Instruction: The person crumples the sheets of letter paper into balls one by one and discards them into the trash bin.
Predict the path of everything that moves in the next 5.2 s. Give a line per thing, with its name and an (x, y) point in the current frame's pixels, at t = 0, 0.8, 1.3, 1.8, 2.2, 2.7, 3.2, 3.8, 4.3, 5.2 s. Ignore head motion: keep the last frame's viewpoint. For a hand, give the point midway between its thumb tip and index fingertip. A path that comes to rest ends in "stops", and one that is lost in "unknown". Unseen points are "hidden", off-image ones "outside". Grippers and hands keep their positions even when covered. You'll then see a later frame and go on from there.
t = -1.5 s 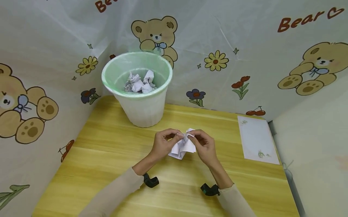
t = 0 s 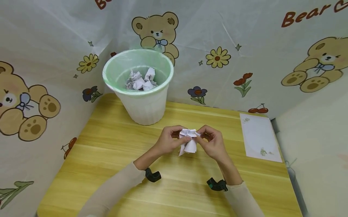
white letter paper: (189, 140) (186, 139) (186, 141) (185, 140) (186, 135) (186, 139) (184, 134) (183, 135) (182, 139) (188, 143)
left hand: (192, 136) (189, 135) (188, 133) (189, 138) (187, 133) (188, 134) (187, 133) (186, 132) (186, 138) (187, 135)
right hand: (198, 137) (193, 139) (196, 138) (196, 138) (195, 135) (191, 137) (193, 136) (192, 138) (189, 141) (195, 141)

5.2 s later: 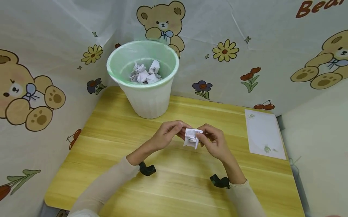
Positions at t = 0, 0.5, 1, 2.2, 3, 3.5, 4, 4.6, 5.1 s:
white letter paper: (192, 137) (190, 145) (190, 146) (189, 143) (191, 141) (189, 140) (189, 134) (192, 135) (189, 140)
left hand: (190, 129) (188, 140) (192, 144) (192, 139) (192, 138) (193, 140) (190, 135) (192, 137) (191, 144)
right hand: (198, 136) (197, 143) (193, 144) (196, 140) (198, 135) (194, 139) (193, 141) (196, 139) (195, 142)

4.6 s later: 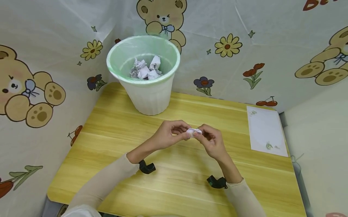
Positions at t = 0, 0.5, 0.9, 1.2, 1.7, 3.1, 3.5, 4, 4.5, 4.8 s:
white letter paper: (193, 132) (191, 137) (189, 135) (186, 132) (176, 131) (167, 133) (160, 120) (141, 75) (139, 56) hidden
left hand: (193, 134) (192, 141) (190, 138) (187, 136) (177, 135) (168, 137) (160, 124) (140, 80) (137, 58) (140, 51)
right hand: (197, 136) (196, 139) (195, 137) (193, 134) (197, 104) (178, 52) stops

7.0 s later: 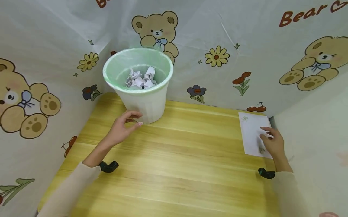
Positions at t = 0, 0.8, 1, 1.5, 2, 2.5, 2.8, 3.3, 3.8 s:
white letter paper: (256, 134) (241, 133) (222, 132) (190, 135) (189, 134) (189, 135) (189, 136) (189, 138) (189, 133)
left hand: (144, 120) (167, 133) (171, 134) (172, 135) (179, 132) (180, 132) (180, 134) (181, 137) (179, 128)
right hand: (265, 131) (248, 136) (229, 137) (196, 139) (201, 136) (204, 135) (204, 136) (204, 137) (207, 131)

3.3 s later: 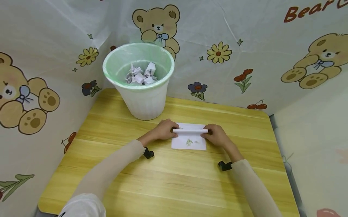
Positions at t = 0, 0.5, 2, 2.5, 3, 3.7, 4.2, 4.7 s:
left hand: (181, 134) (179, 125) (186, 132) (189, 130) (187, 132) stops

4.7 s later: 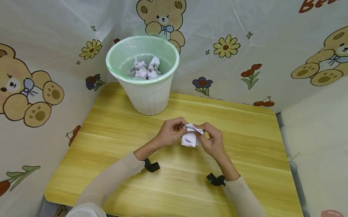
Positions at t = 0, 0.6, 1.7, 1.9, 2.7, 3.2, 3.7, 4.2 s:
white letter paper: (191, 135) (190, 135) (195, 132) (194, 129) (187, 132) (188, 132) (188, 142) (189, 140)
left hand: (191, 130) (189, 127) (192, 128) (192, 129) (186, 130) (189, 133) (187, 138) (191, 138)
right hand: (197, 130) (200, 132) (199, 132) (198, 131) (194, 133) (194, 133) (192, 141) (191, 139)

